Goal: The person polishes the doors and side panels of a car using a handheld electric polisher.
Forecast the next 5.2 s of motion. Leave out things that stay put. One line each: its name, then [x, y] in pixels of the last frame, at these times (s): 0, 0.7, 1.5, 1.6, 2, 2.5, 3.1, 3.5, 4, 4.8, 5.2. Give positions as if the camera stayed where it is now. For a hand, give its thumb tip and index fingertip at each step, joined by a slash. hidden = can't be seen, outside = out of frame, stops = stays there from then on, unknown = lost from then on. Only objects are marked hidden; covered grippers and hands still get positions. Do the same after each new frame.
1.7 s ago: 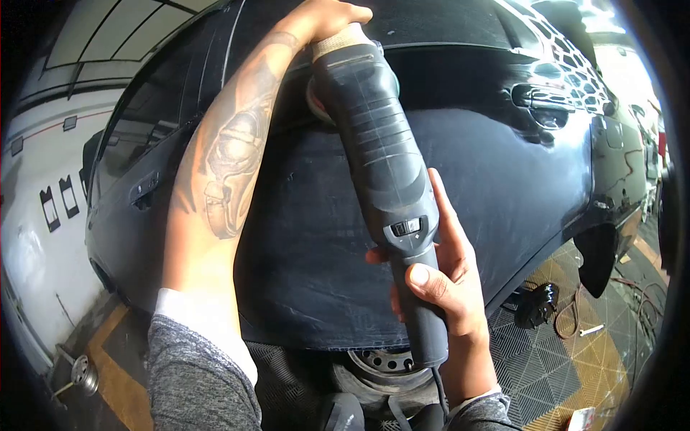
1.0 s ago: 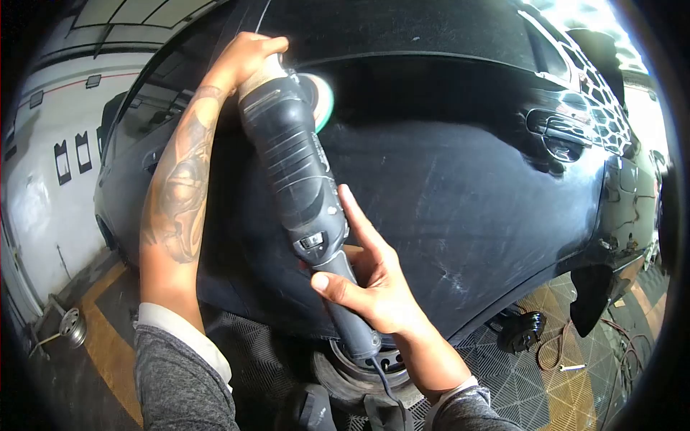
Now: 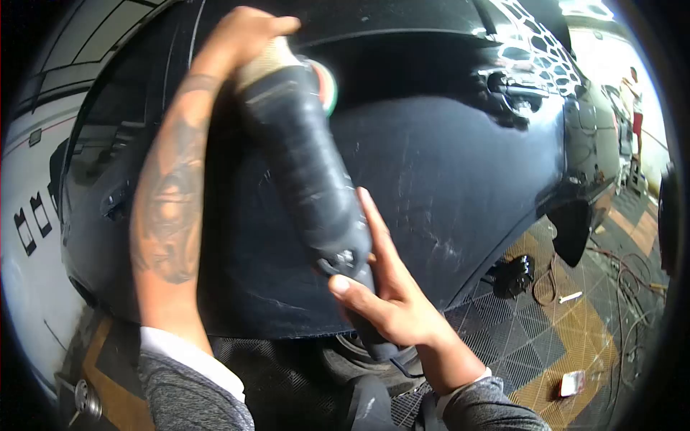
black electric polisher: [314, 194] [316, 181] [405, 146] [366, 145] [255, 160] [245, 174] [423, 156] [308, 162] [193, 186] [210, 227] [288, 207]
left hand: [274, 38]/[276, 34] [300, 22]/[282, 33] outside outside [221, 29]/[215, 38] [213, 38]/[209, 52] [411, 3]/[390, 0] [287, 7]/[275, 14] [172, 61]/[172, 74] [173, 87]/[171, 104] [278, 39]/[266, 58]
right hand: [333, 285]/[365, 192] [359, 317]/[385, 235] [430, 264]/[449, 195] [388, 272]/[412, 193] [274, 276]/[298, 200] [280, 288]/[298, 206] [448, 280]/[461, 210] [321, 295]/[356, 211] [204, 289]/[225, 210] [266, 335]/[265, 263] unknown

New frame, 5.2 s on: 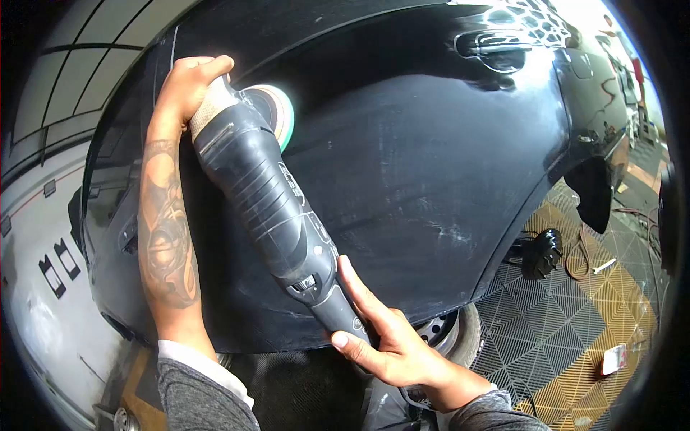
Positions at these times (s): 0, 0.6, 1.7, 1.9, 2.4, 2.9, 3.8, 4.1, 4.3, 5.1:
black electric polisher: [273, 218] [384, 173] [337, 185] [385, 174] [427, 165] [305, 203] [399, 176] [331, 197] [288, 214] [343, 200]
left hand: [227, 63]/[223, 82] [358, 17]/[338, 21] [310, 19]/[295, 38] [361, 19]/[345, 22] [416, 6]/[391, 10] [272, 43]/[261, 55] [374, 2]/[349, 11] [295, 26]/[278, 38] [249, 65]/[234, 66] [303, 30]/[286, 49]

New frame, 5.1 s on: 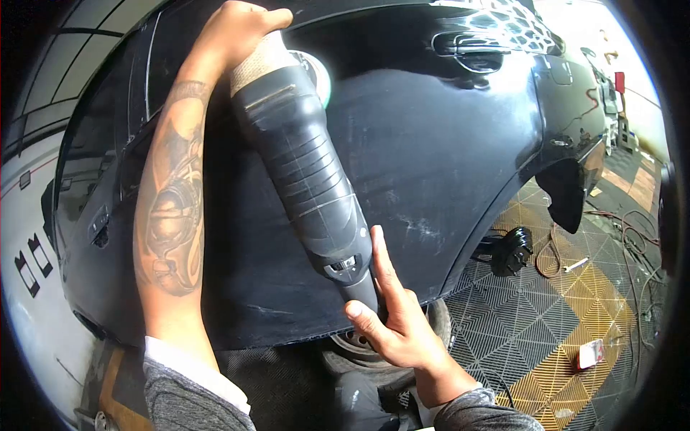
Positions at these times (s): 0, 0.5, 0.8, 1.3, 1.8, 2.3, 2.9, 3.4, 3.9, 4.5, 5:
black electric polisher: [309, 189] [420, 163] [419, 178] [246, 216] [164, 253] [202, 238] [328, 191] [439, 171] [288, 208] [149, 261] [201, 236]
left hand: [282, 19]/[264, 38] [397, 18]/[384, 11] [411, 12]/[386, 5] [197, 59]/[191, 70] [113, 141]/[117, 153] [152, 101]/[152, 117] [287, 25]/[270, 40] [434, 20]/[406, 10] [242, 48]/[232, 59] [95, 168]/[100, 178] [151, 98]/[150, 116]
right hand: [346, 307]/[380, 227] [430, 276]/[461, 218] [422, 277]/[463, 222] [287, 311]/[321, 240] [209, 325]/[211, 259] [253, 327]/[268, 254] [366, 301]/[393, 223] [444, 274]/[474, 224] [319, 309]/[353, 238] [189, 324]/[189, 263] [248, 325]/[265, 249]

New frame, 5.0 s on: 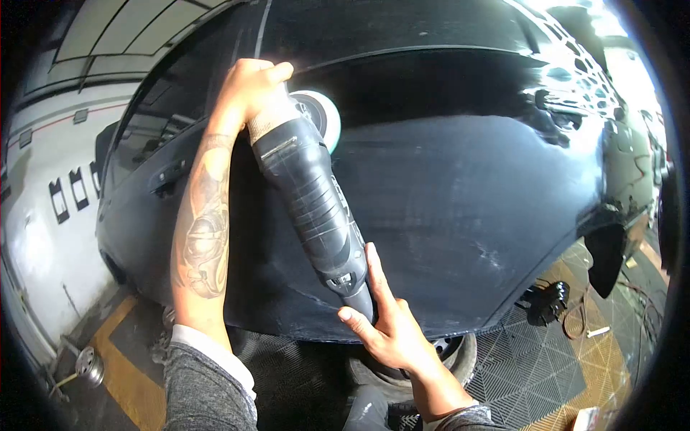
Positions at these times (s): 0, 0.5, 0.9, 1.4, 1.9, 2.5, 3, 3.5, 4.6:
black electric polisher: [316, 215] [433, 204] [499, 203] [387, 205] [257, 217] [274, 226] [365, 213] [491, 200] [326, 208]
left hand: [285, 69]/[276, 86] [416, 53]/[401, 56] [509, 68]/[486, 53] [370, 50]/[348, 51] [220, 96]/[221, 106] [236, 97]/[234, 112] [338, 58]/[325, 74] [492, 63]/[478, 57] [296, 69]/[291, 76]
right hand: [342, 311]/[377, 243] [441, 308]/[470, 246] [491, 298]/[524, 251] [394, 304]/[437, 245] [283, 299]/[310, 234] [309, 312]/[335, 244] [389, 317]/[422, 248] [483, 302]/[511, 247] [338, 317]/[383, 240]

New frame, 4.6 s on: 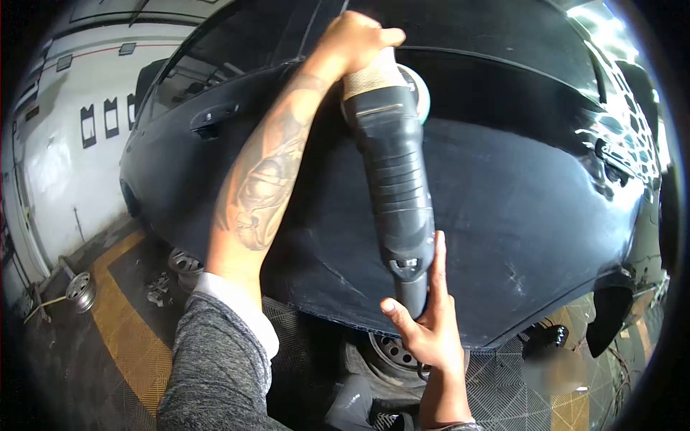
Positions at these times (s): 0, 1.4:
black electric polisher: [396, 189] [468, 210]
left hand: [392, 43]/[384, 48] [476, 51]/[450, 56]
right hand: [381, 304]/[439, 236] [452, 319]/[502, 259]

